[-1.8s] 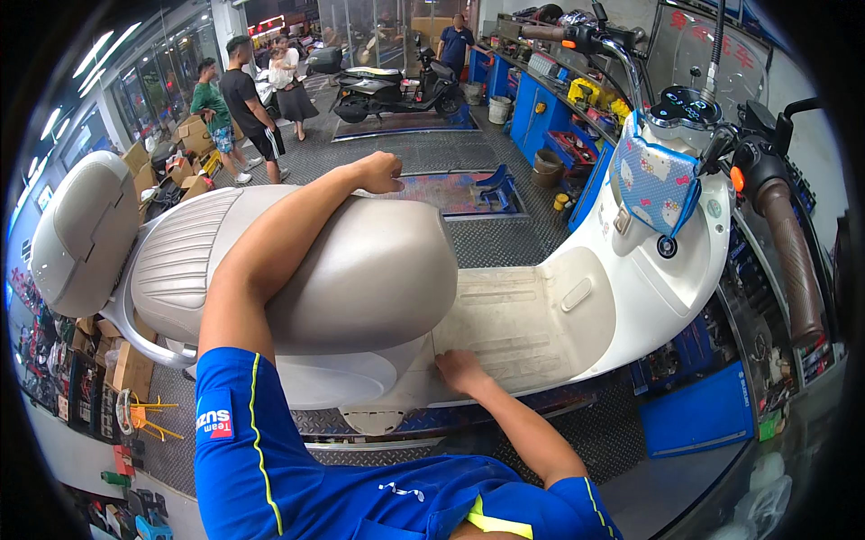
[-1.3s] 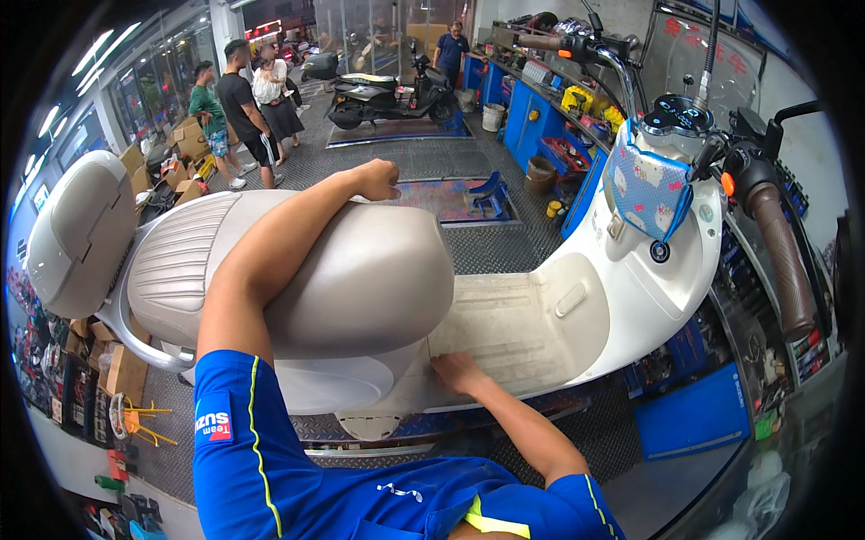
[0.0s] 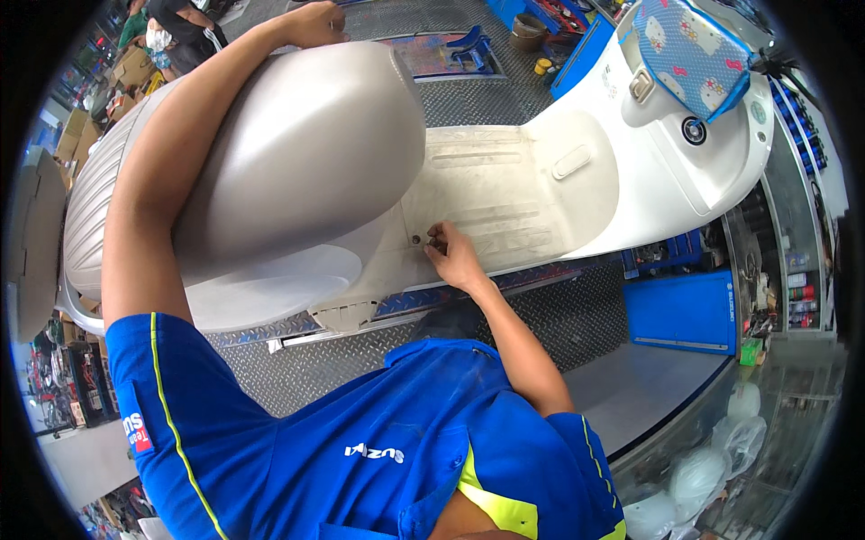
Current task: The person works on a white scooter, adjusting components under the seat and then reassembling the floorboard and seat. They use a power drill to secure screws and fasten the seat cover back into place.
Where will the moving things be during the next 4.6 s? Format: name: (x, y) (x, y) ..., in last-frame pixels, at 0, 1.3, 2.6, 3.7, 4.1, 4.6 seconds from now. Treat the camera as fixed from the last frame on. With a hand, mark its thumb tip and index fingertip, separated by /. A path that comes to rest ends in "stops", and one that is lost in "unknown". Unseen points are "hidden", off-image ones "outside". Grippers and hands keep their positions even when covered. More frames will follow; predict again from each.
small white plastic screw cap: hidden hidden (424, 246) (448, 266) (450, 266) (447, 273)
right hand: (429, 247)/(430, 236) (421, 251)/(421, 239) (419, 256)/(423, 241) (446, 278)/(455, 257) (453, 279)/(458, 259) (450, 286)/(452, 265)

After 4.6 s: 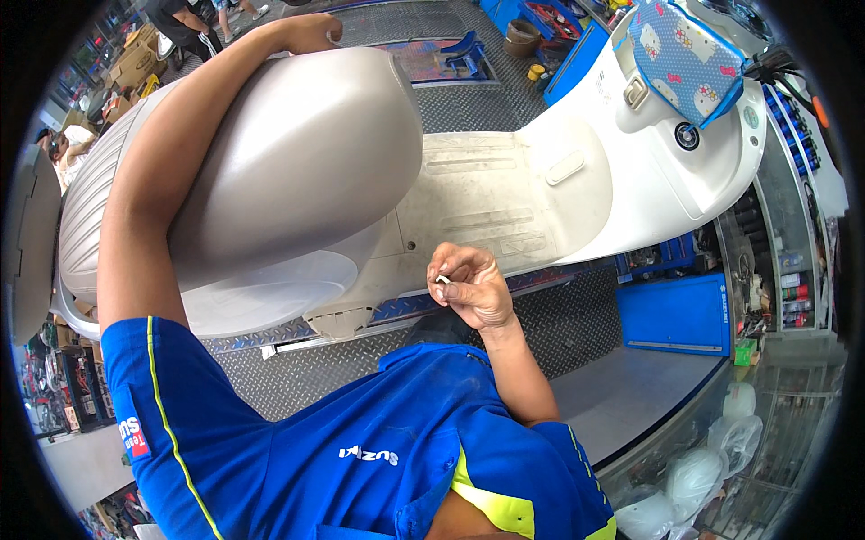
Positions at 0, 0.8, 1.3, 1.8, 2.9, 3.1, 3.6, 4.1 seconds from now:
small white plastic screw cap: (443, 279) (439, 272) (433, 254) (413, 251) hidden hidden hidden hidden
right hand: (447, 293)/(448, 271) (444, 284)/(439, 262) (436, 256)/(439, 246) (417, 253)/(419, 243) (415, 258)/(415, 243) (416, 255)/(417, 242) (410, 248)/(429, 240) (413, 243)/(432, 233)

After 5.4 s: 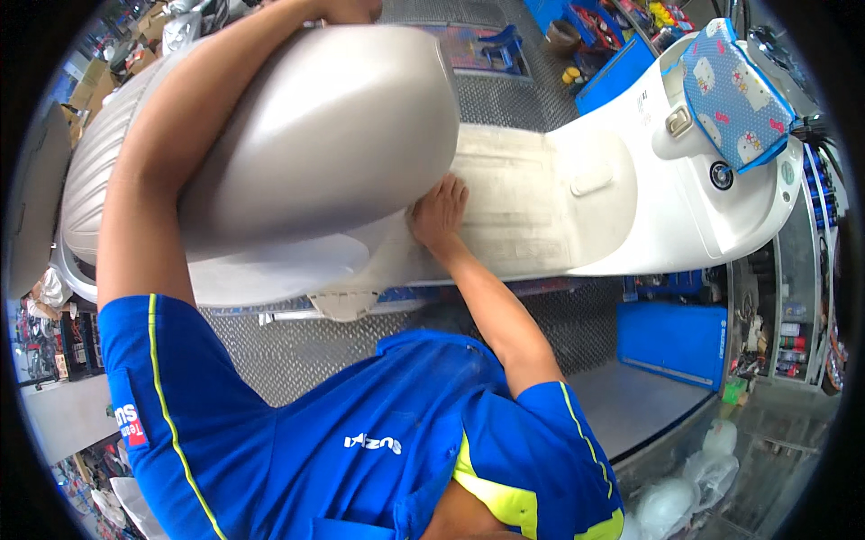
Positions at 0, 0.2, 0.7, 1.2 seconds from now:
right hand: (423, 190)/(432, 184) (419, 183)/(432, 177) (425, 233)/(446, 225) (434, 229)/(449, 234)

